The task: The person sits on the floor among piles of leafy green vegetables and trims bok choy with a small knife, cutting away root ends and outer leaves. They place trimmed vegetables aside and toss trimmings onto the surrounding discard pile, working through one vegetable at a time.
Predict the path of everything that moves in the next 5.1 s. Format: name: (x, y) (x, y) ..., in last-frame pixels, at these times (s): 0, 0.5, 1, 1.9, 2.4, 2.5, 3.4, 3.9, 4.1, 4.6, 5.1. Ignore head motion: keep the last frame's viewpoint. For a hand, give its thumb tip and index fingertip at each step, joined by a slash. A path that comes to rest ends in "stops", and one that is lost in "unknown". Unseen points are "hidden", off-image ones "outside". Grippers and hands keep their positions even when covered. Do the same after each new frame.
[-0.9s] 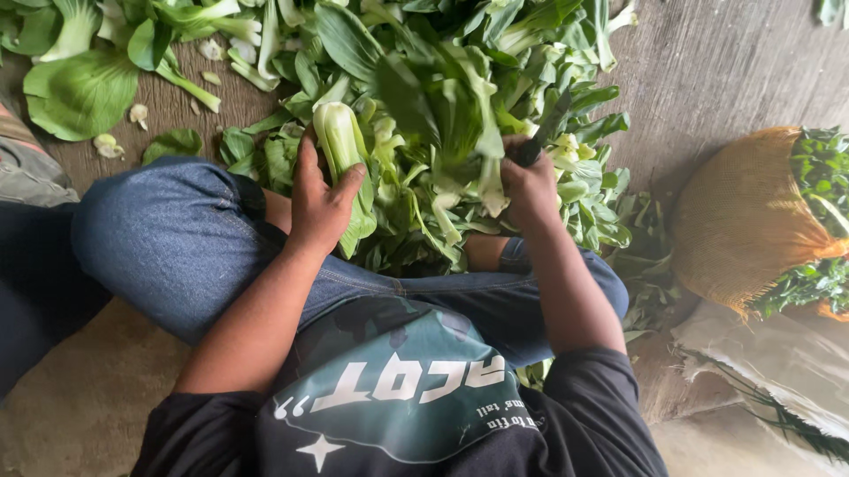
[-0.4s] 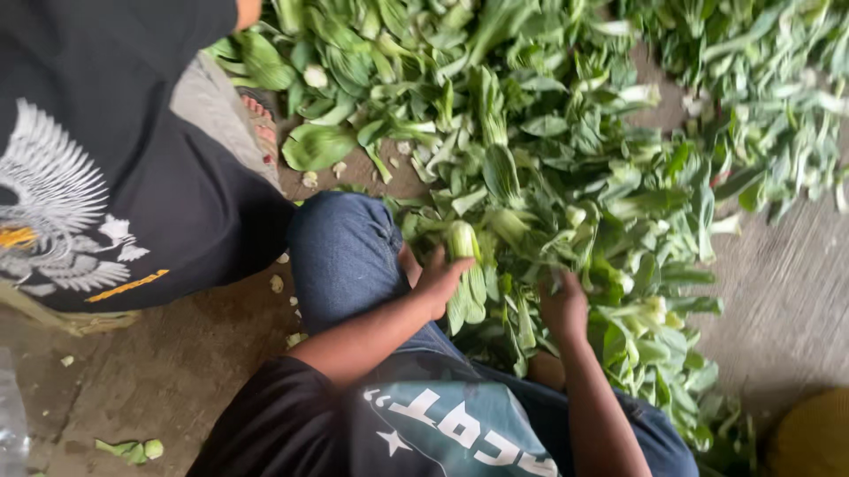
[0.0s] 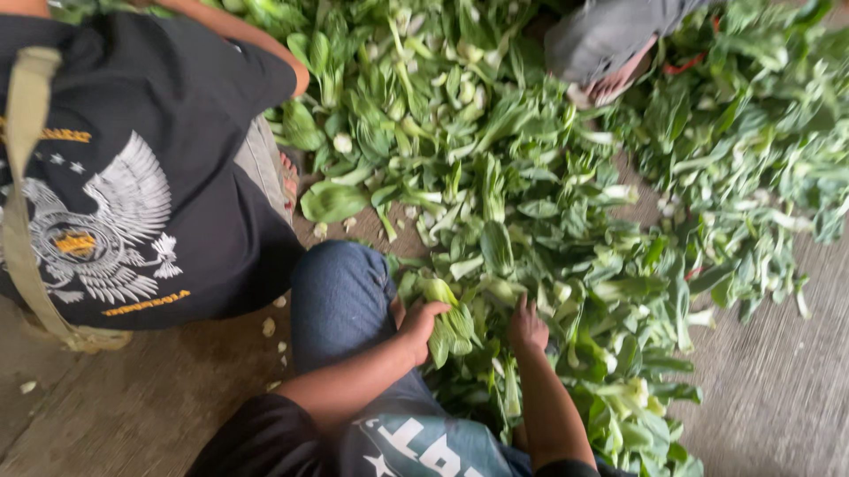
small knife: (577, 336) (556, 319) (549, 369) (503, 395) (516, 406) (517, 402) (551, 395) (501, 385) (538, 387) (543, 363) (581, 345)
bok choy head: hidden (531, 311) (502, 327) (465, 366) (462, 361) (461, 356) (468, 347) (460, 356) (465, 342) (460, 292) hidden
left hand: (447, 301)/(456, 300) outside (516, 354)/(521, 308) (493, 392)/(508, 355) (494, 395)/(510, 355) (485, 390)/(504, 351) (487, 382)/(515, 346) (476, 389)/(502, 355) (477, 371)/(498, 335) (470, 292)/(468, 288) (411, 41)/(416, 30)
right hand: (513, 311)/(521, 289) (536, 331)/(548, 328) (513, 366)/(535, 342) (499, 404)/(512, 378) (500, 404)/(522, 380) (498, 404)/(522, 373) (531, 390)/(543, 361) (511, 397)/(520, 366) (530, 382)/(537, 373) (530, 364)/(538, 354) (569, 338)/(571, 340)

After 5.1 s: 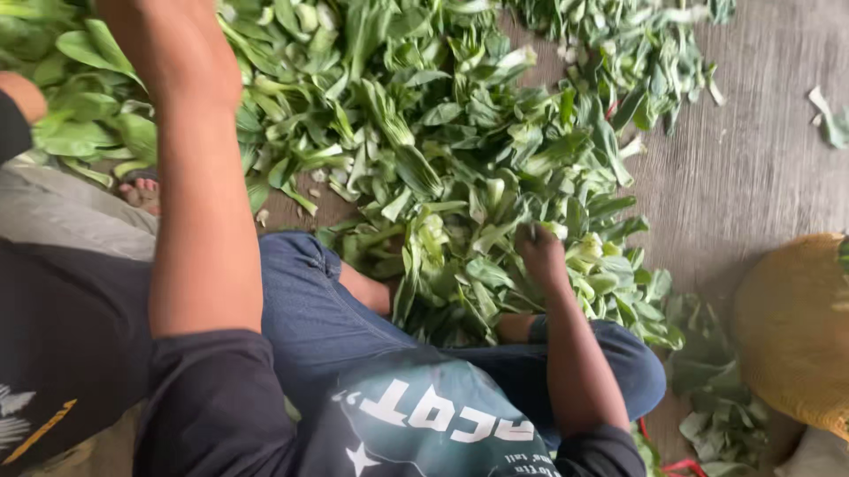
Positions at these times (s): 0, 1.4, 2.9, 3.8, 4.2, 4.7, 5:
small knife: (533, 233) (516, 172) (462, 320) (478, 313) (483, 323) (514, 349) (543, 349)
large bok choy head: hidden (524, 142) (451, 296) (450, 312) (460, 298) (498, 315) (531, 321)
left hand: outside (420, 199)/(416, 180) (451, 321)/(449, 265) (441, 334)/(448, 280) (467, 333)/(460, 258) (479, 331)/(519, 283) (579, 247)/(614, 172)
right hand: (520, 232)/(523, 232) (519, 181)/(528, 176) (478, 333)/(483, 305) (496, 315)/(498, 304) (454, 339)/(476, 287) (485, 352)/(519, 312) (505, 340)/(550, 315)

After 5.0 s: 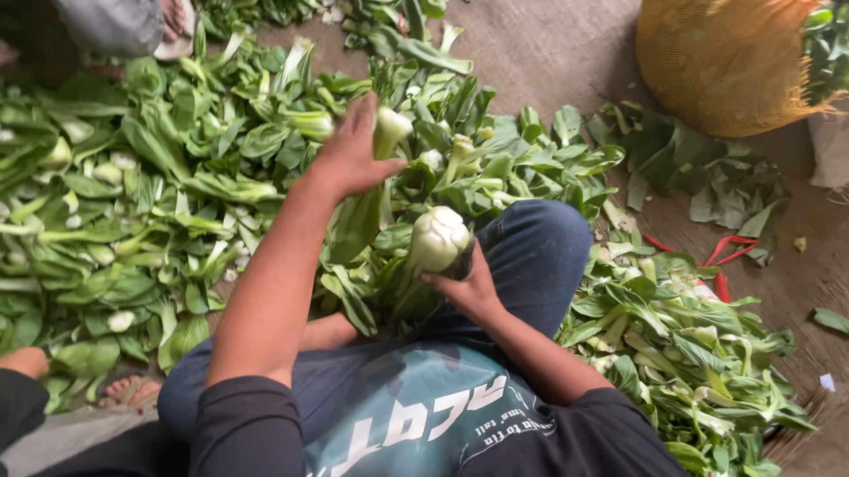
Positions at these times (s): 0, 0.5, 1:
small knife: (463, 257) (441, 246) (432, 253)
large bok choy head: (435, 245) (391, 254) (361, 259)
loose bok choy leaf: (377, 162) (350, 162) (350, 162)
left hand: (407, 159)/(369, 83) (394, 282)/(387, 223) (377, 294)/(353, 227)
right hand: (426, 277)/(448, 227) (411, 281)/(407, 233) (445, 242)/(429, 210)

